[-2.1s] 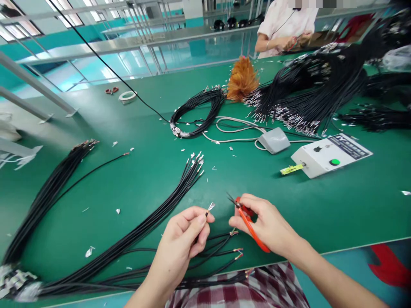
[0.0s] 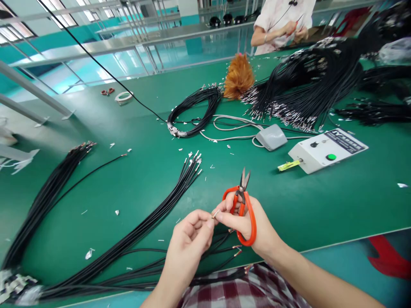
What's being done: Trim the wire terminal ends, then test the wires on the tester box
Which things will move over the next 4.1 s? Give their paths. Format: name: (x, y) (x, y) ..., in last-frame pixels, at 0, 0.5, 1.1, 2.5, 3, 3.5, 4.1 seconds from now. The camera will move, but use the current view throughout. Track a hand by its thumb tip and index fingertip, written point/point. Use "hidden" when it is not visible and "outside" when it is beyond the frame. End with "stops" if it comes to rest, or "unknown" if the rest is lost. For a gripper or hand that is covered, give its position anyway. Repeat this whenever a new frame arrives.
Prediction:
orange-handled scissors: (242, 208) (236, 199) (245, 211) (230, 221) (231, 221) (232, 218) (228, 220)
black cable with stripped end: (213, 217) (220, 236) (213, 216) (203, 219) stops
left hand: (218, 218)/(215, 225) (222, 228)/(222, 244) (219, 215)/(211, 221) (207, 216)/(211, 205) (210, 217)/(213, 205) (209, 216)/(212, 203) (208, 217)/(211, 202)
right hand: (216, 215)/(229, 211) (215, 201)/(227, 199) (220, 217)/(229, 210) (217, 224)/(234, 223) (221, 221)/(238, 221) (221, 220)/(236, 217) (219, 218)/(234, 221)

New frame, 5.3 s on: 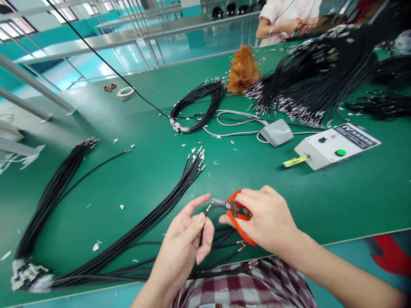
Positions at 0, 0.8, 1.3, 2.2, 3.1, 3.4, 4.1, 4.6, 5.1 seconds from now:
orange-handled scissors: (236, 212) (236, 202) (240, 206) (234, 213) (224, 218) (225, 216) (251, 191) (254, 191) (248, 207)
black cable with stripped end: (206, 214) (213, 217) (209, 214) (209, 215) (198, 215) (198, 214) hidden hidden hidden
black cable with stripped end: hidden hidden hidden hidden hidden hidden (182, 183) (219, 201) (215, 206)
left hand: (208, 210)/(212, 196) (214, 215)/(215, 203) (211, 213)/(209, 203) (210, 214)/(213, 202) (199, 212)/(208, 201) (199, 209)/(208, 200) (181, 190)/(186, 193) (216, 205)/(222, 204) (216, 211)/(219, 216)
right hand: (224, 210)/(240, 212) (213, 207)/(220, 211) (217, 210)/(220, 214) (214, 210)/(217, 216) (213, 217)/(229, 219) (215, 217)/(231, 221) (249, 171)/(240, 195) (233, 190)/(231, 190) (226, 209)/(227, 206)

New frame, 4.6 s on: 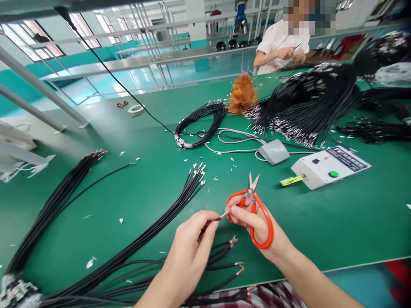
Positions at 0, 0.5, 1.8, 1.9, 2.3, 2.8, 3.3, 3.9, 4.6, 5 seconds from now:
orange-handled scissors: (252, 210) (246, 226) (251, 223) (248, 222) (240, 242) (245, 244) (248, 243) (244, 219) stops
black cable with stripped end: (218, 218) (214, 223) (217, 225) (214, 224) (210, 224) (215, 227) (204, 221) (217, 232) (216, 227) (216, 227)
left hand: (215, 223)/(222, 222) (215, 229)/(218, 234) (219, 229)/(220, 238) (216, 225)/(216, 234) (214, 223)/(213, 230) (221, 230)/(218, 237) (210, 222)/(208, 229) (221, 232)/(219, 240) (221, 227)/(214, 236) (221, 227)/(213, 238)
right hand: (232, 208)/(230, 207) (225, 226)/(226, 224) (224, 222)/(232, 221) (223, 222)/(230, 221) (222, 251)/(242, 246) (224, 255)/(249, 253) (225, 241)/(245, 250) (220, 228)/(231, 223) (224, 220)/(230, 216) (220, 222)/(230, 218)

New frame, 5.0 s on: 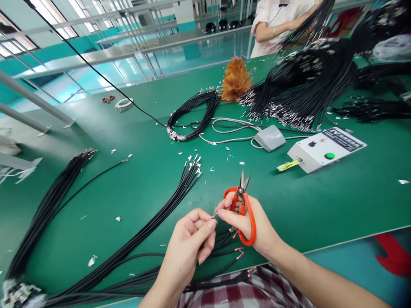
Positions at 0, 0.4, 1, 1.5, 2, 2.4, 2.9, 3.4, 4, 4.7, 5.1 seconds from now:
orange-handled scissors: (242, 207) (237, 212) (226, 223) (227, 222) (228, 220) (249, 196) (247, 199) (242, 214) stops
black cable with stripped end: (213, 217) (209, 216) (200, 216) (204, 219) (205, 218) hidden hidden hidden hidden hidden hidden
black cable with stripped end: hidden hidden hidden hidden hidden hidden (200, 204) (215, 223) stops
left hand: (218, 217)/(211, 228) (213, 215)/(212, 202) (205, 214)/(208, 203) (209, 216)/(213, 204) (208, 216)/(212, 205) (202, 210)/(206, 202) (196, 212)/(198, 210) (218, 226)/(223, 231) (215, 222)/(217, 233) (218, 220)/(217, 231) (218, 220)/(217, 234)
right hand: (217, 212)/(227, 208) (214, 212)/(223, 211) (213, 224)/(227, 223) (214, 224)/(230, 222) (217, 221)/(233, 225) (247, 173)/(239, 199) (227, 197)/(231, 202) (223, 218)/(228, 213) (222, 221)/(228, 216) (220, 215)/(228, 212) (218, 216)/(228, 215)

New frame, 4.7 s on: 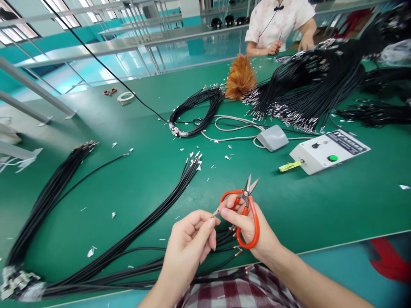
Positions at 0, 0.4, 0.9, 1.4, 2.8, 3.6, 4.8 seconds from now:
orange-handled scissors: (244, 211) (242, 212) (242, 211) (242, 213) (235, 227) (243, 212) (240, 210)
left hand: (218, 216)/(217, 227) (218, 217)/(216, 230) (218, 219)/(219, 230) (215, 217)/(217, 228) (212, 216)/(212, 223) (209, 219)/(209, 225) (217, 226)/(216, 235)
right hand: (220, 211)/(228, 209) (218, 213)/(228, 212) (221, 211)/(229, 210) (218, 210)/(227, 212) (216, 237)/(240, 233) (219, 222)/(232, 224) (216, 221)/(225, 216)

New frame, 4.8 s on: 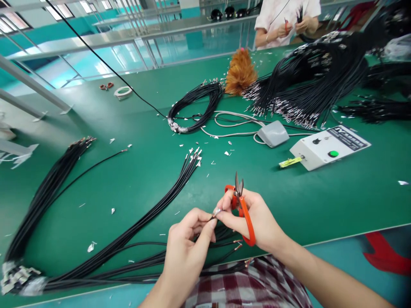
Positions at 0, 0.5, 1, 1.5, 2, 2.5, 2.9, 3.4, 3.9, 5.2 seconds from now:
orange-handled scissors: (240, 205) (238, 210) (241, 198) (238, 202) (237, 203) (237, 221) (234, 222) (236, 224) (241, 209) (232, 228)
black cable with stripped end: (212, 217) (213, 215) (209, 215) (212, 215) (210, 215) (205, 211) (210, 212) (211, 212) (205, 212) (211, 230)
left hand: (217, 221)/(216, 230) (215, 219)/(220, 226) (214, 215)/(214, 226) (217, 215)/(213, 226) (213, 214)/(215, 226) (207, 210)/(211, 220) (213, 212)/(215, 220) (213, 212)/(216, 220) (207, 211)/(210, 220) (231, 229)/(228, 247)
right hand: (216, 217)/(225, 212) (221, 214)/(229, 210) (220, 203)/(222, 198) (215, 212)/(225, 206) (213, 213)/(224, 203) (221, 228)/(237, 223) (215, 232)/(240, 228) (215, 234)/(243, 234) (219, 216)/(228, 216) (236, 221)/(236, 226)

